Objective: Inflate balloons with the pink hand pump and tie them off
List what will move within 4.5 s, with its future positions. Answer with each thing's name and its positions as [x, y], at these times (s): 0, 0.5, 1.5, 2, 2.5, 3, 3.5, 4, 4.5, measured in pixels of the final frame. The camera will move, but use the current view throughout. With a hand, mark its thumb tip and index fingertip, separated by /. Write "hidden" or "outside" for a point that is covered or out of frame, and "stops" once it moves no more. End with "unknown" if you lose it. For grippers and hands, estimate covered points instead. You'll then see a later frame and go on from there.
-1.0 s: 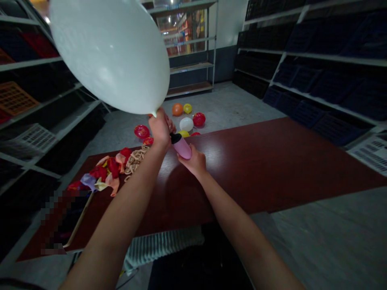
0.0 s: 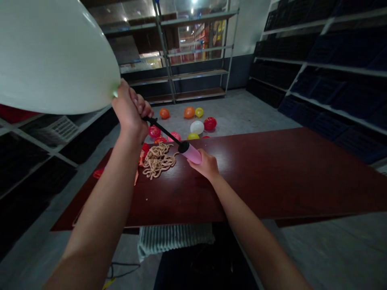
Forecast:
white balloon: [54, 52] [155, 45] [23, 81] [136, 45] [105, 72] [29, 106] [74, 46] [170, 44] [96, 115]
pink hand pump: [189, 151] [200, 144] [184, 154] [199, 144] [193, 147] [182, 156] [195, 150] [198, 146] [184, 154]
left hand: [124, 79]/[129, 101] [190, 94]/[191, 110] [104, 93]/[114, 114] [176, 78]/[181, 98] [173, 107]/[176, 123] [121, 114]/[126, 130] [143, 68]/[153, 100] [193, 104]/[191, 120] [154, 123]/[155, 138]
right hand: [189, 160]/[195, 154] [194, 153]/[201, 150] [187, 163]/[192, 155] [193, 155]/[200, 151] [191, 156]/[197, 152] [186, 163]/[191, 158] [192, 159]/[198, 154] [193, 154]/[200, 153] [187, 161]/[193, 157]

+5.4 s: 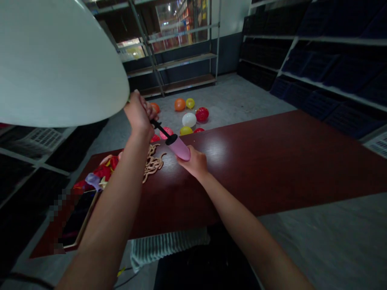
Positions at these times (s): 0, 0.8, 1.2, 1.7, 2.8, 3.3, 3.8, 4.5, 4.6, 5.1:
white balloon: [57, 60] [28, 129] outside [3, 62] hidden [156, 118] [152, 118] [153, 117] [159, 116] [174, 118]
pink hand pump: [177, 146] [167, 158] [161, 161] [177, 149] [186, 169] [177, 176] stops
left hand: [136, 92]/[141, 107] [129, 131]/[130, 144] [85, 125]/[88, 142] [133, 108]/[141, 123] unknown
right hand: [176, 157]/[184, 152] [174, 163]/[181, 158] [174, 163]/[179, 158] [182, 157]/[188, 151] [175, 176]/[174, 167] [168, 157]/[154, 152] [167, 156]/[166, 160] [162, 155]/[161, 156] [166, 149]/[165, 151] [171, 145]/[171, 145]

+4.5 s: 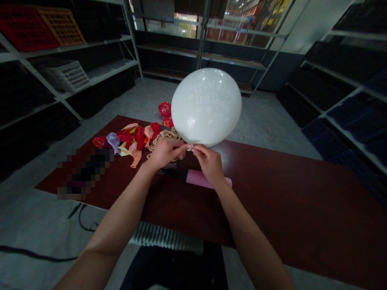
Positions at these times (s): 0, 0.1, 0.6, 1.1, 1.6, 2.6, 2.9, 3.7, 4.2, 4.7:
white balloon: [206, 107] [210, 108] [223, 117] [225, 114] [221, 114] [210, 110] [205, 110] [197, 117] [200, 120] [193, 122]
short beige cord: hidden hidden [184, 152] [179, 139] [188, 143] [193, 150] [199, 150] [204, 148] [201, 146] [204, 146]
left hand: [187, 144]/[178, 151] [180, 136]/[173, 147] [181, 156]/[182, 155] [182, 133]/[180, 134] [186, 142]/[192, 138] [195, 144]/[194, 143] [197, 150]/[199, 149] [198, 153]/[203, 148] [190, 148]/[196, 147] [192, 154]/[201, 151]
right hand: [194, 148]/[190, 149] [200, 144]/[197, 145] [206, 143]/[204, 142] [205, 143]/[203, 141] [204, 144]/[201, 143] [197, 149]/[192, 148] [197, 151]/[192, 152] [195, 150]/[193, 153] [193, 150]/[189, 142] [206, 144]/[195, 141]

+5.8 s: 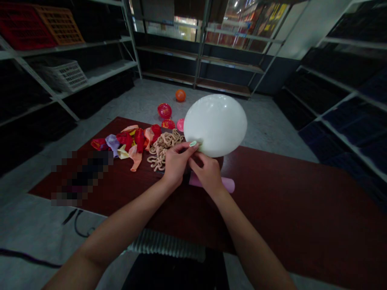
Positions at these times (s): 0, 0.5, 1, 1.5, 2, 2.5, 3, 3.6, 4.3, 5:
white balloon: [215, 125] [222, 123] [216, 123] [184, 114] [220, 109] [209, 124] [213, 124] [208, 123] [201, 122] [202, 123]
short beige cord: [193, 155] [201, 158] [196, 157] [209, 161] [202, 155] [200, 155] [193, 149] [202, 160] [199, 154] [189, 151]
left hand: [199, 145]/[196, 146] [205, 152]/[205, 151] [199, 145]/[198, 146] [205, 166]/[213, 167] [197, 156]/[202, 150] [193, 149]/[194, 148] [191, 142]/[186, 144] [204, 159]/[205, 159] [201, 151]/[201, 149] [196, 142]/[183, 149]
right hand: [189, 158]/[187, 157] [195, 156]/[192, 157] [196, 156]/[196, 165] [208, 151]/[212, 159] [202, 154]/[206, 165] [204, 150]/[199, 162] [204, 158]/[198, 157] [203, 153]/[200, 156] [195, 157]/[193, 154] [194, 154]/[193, 154]

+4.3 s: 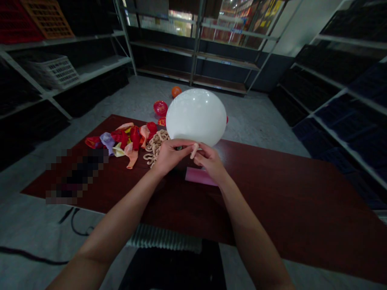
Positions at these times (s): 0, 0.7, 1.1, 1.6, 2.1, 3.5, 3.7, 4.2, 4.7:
white balloon: [196, 118] [197, 119] [203, 118] [196, 116] [187, 112] [207, 112] [205, 116] [208, 121] [209, 123]
short beige cord: [195, 150] [184, 148] [189, 144] [195, 140] [188, 141] [199, 146] [192, 145] [192, 148] [195, 151]
left hand: [196, 147]/[197, 145] [192, 139]/[179, 146] [195, 146]/[199, 146] [196, 148]/[203, 138] [184, 142]/[186, 145] [196, 143]/[195, 142] [193, 139]/[191, 139] [194, 144]/[191, 144] [196, 145]/[192, 145]
right hand: [190, 153]/[189, 150] [189, 150]/[188, 150] [196, 146]/[194, 145] [198, 145]/[197, 144] [200, 143]/[199, 148] [201, 144]/[198, 147] [197, 145]/[197, 147] [194, 154]/[191, 158] [191, 152]/[191, 156]

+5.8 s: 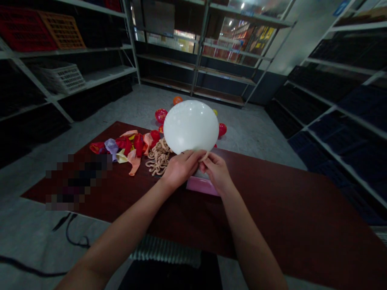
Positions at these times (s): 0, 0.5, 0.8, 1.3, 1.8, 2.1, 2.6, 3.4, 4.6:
white balloon: [191, 127] [201, 129] [201, 130] [206, 130] [205, 132] [214, 136] [213, 135] [213, 133] [213, 121]
short beige cord: [204, 157] [202, 157] [202, 158] [202, 158] [194, 156] [190, 155] [192, 154] [187, 151] [193, 154]
left hand: [196, 159]/[205, 153] [195, 157]/[199, 155] [200, 157]/[199, 158] [200, 160]/[198, 151] [192, 147]/[189, 150] [189, 144]/[185, 148] [191, 144]/[190, 152] [180, 138]/[180, 147] [186, 142]/[186, 149]
right hand: [201, 154]/[200, 160] [201, 155]/[200, 161] [203, 157]/[200, 160] [200, 155]/[198, 158] [193, 159]/[190, 157] [192, 160]/[190, 158] [193, 158]/[189, 159] [194, 162]/[189, 155] [200, 161]/[197, 163]

